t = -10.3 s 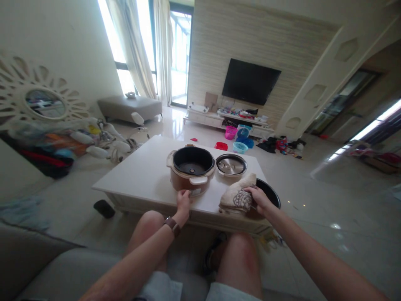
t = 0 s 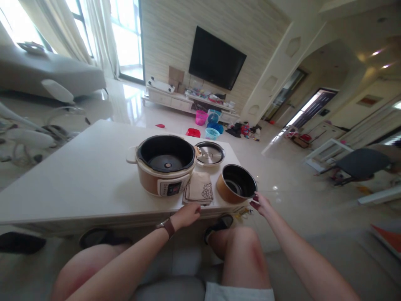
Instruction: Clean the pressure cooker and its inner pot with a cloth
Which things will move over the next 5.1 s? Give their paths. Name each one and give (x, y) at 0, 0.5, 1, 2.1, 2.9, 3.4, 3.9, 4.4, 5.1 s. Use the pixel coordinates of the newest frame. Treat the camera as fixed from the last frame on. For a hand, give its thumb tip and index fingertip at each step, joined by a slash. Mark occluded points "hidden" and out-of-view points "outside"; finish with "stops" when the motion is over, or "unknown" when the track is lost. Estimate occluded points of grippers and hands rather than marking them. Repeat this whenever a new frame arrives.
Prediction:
gold and black inner pot: (237, 185) (245, 176) hidden (169, 147) (170, 150) (170, 154) stops
left hand: (199, 215)/(203, 214) (197, 222)/(200, 221) (186, 194)/(185, 196) (132, 151)/(135, 137) (144, 153)/(142, 144) (153, 158)/(147, 146) (135, 157)/(130, 150) (139, 154)/(131, 149) (129, 159)/(130, 156)
right hand: (253, 192)/(256, 195) (263, 180)/(266, 179) unknown

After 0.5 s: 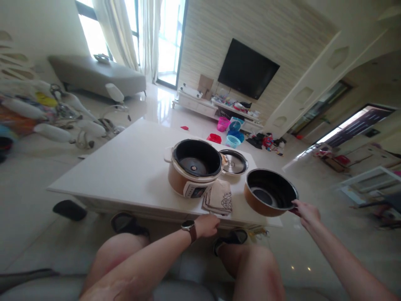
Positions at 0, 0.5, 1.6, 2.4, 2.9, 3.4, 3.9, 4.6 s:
gold and black inner pot: (269, 192) hidden (201, 152) (200, 154) (199, 158) stops
left hand: (215, 230)/(217, 230) (213, 200)/(211, 202) (171, 152)/(175, 139) (179, 154)/(177, 146) (185, 160)/(181, 148) (169, 157)/(166, 150) (173, 155)/(168, 149) (164, 158)/(164, 155)

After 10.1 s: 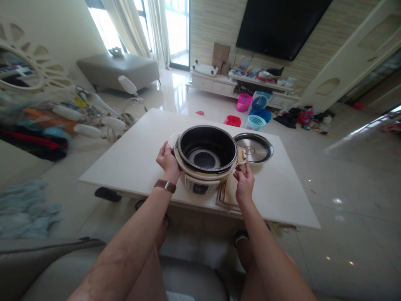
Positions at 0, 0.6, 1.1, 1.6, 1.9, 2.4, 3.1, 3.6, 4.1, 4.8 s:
right hand: (237, 171)/(245, 159) (237, 170)/(245, 159) (236, 171)/(245, 159) (236, 171)/(245, 159) (236, 171)/(244, 159) (236, 171)/(244, 159) (236, 171)/(244, 159) (236, 171)/(244, 159) (236, 171)/(244, 159) (265, 161)/(267, 164)

